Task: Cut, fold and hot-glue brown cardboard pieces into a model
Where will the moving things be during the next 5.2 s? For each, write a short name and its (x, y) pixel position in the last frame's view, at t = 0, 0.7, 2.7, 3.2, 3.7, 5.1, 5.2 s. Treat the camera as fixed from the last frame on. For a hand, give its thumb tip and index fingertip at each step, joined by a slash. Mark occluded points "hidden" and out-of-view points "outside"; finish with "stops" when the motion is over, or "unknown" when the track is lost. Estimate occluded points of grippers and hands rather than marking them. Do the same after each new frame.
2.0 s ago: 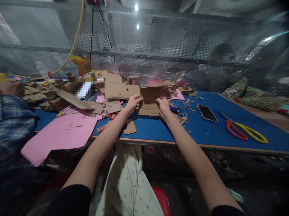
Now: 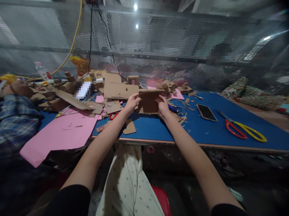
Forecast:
left hand: (143, 99)/(143, 96) (144, 99)/(146, 95) (143, 98)/(143, 97) (144, 99)/(142, 98) (145, 100)/(143, 96) (148, 103)/(146, 102) (148, 103)/(147, 101)

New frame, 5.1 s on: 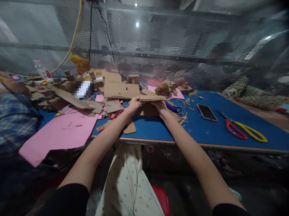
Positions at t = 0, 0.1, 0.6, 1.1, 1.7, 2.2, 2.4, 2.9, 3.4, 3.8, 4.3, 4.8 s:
creased brown cardboard sheet: (150, 104) (150, 104) (151, 103) (150, 103) (149, 98) (150, 97) (150, 97) (150, 98) (150, 96) stops
left hand: (148, 102)/(147, 101) (148, 103)/(147, 101) (148, 103)/(148, 100) (148, 103)/(147, 101) (144, 100)/(144, 94) (144, 97)/(144, 95) (144, 98)/(145, 95) (144, 98)/(145, 96) (144, 99)/(144, 98) (144, 98)/(144, 95) stops
right hand: (150, 101)/(150, 99) (149, 101)/(150, 100) (149, 102)/(149, 100) (150, 101)/(149, 100) (153, 98)/(153, 96) stops

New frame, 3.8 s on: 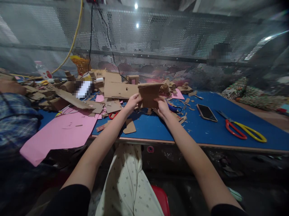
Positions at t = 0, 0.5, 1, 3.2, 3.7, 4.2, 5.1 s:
creased brown cardboard sheet: (149, 95) (150, 95) (150, 95) (154, 103) (150, 98) stops
left hand: (144, 98)/(144, 95) (144, 97)/(144, 96) (144, 97)/(145, 96) (144, 103)/(143, 103) (146, 101)/(145, 99) stops

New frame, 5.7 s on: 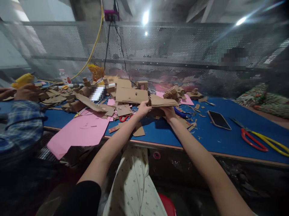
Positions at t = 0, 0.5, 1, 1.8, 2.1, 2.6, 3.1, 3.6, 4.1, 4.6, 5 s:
right hand: (159, 107)/(160, 102) (158, 106)/(159, 102) (159, 104)/(159, 103) (171, 98)/(170, 98) (173, 98)/(171, 94) (171, 96)/(163, 91) (167, 97)/(155, 96) (172, 97)/(159, 100) (165, 100)/(159, 98) (169, 98)/(159, 100) (169, 97)/(160, 99)

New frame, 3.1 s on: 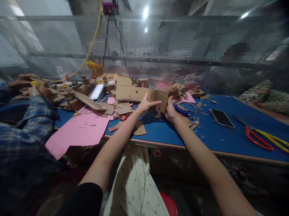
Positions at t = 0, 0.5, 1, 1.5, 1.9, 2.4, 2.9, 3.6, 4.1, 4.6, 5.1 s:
creased brown cardboard sheet: (158, 100) (162, 102) (160, 104) (161, 103) (160, 103) (161, 102) (162, 103) (164, 105) (162, 104) (163, 106) (161, 104)
left hand: (162, 103)/(156, 93) (161, 109)/(161, 98) (162, 117)/(168, 104) (159, 114)/(165, 106) (159, 112)/(164, 106) (161, 104)/(162, 99) (163, 112)/(162, 98) (166, 117)/(165, 100) (166, 114)/(164, 99) (166, 118)/(168, 98) (165, 114)/(166, 98)
right hand: (169, 94)/(156, 94) (174, 95)/(160, 97) (167, 98)/(161, 96) (171, 95)/(160, 98) (171, 95)/(162, 97) (166, 101)/(165, 103) (166, 102)/(166, 104) (166, 103)/(165, 104) (168, 100)/(167, 99) (167, 102)/(168, 104) (169, 98)/(170, 103)

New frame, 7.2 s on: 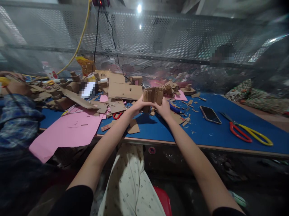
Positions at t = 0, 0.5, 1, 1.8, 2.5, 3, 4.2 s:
creased brown cardboard sheet: (153, 97) (154, 98) (152, 92) (143, 93) (146, 93) (151, 99) (154, 100)
left hand: (155, 106)/(153, 97) (157, 107)/(155, 96) (144, 97)/(145, 96) (146, 103)/(142, 102) (147, 103)/(144, 105) (147, 103)/(145, 107) unknown
right hand: (155, 103)/(157, 100) (155, 104)/(158, 99) (154, 99)/(157, 96) (150, 108)/(146, 105) (146, 108)/(144, 108) (147, 109)/(145, 107) (150, 110)/(145, 106)

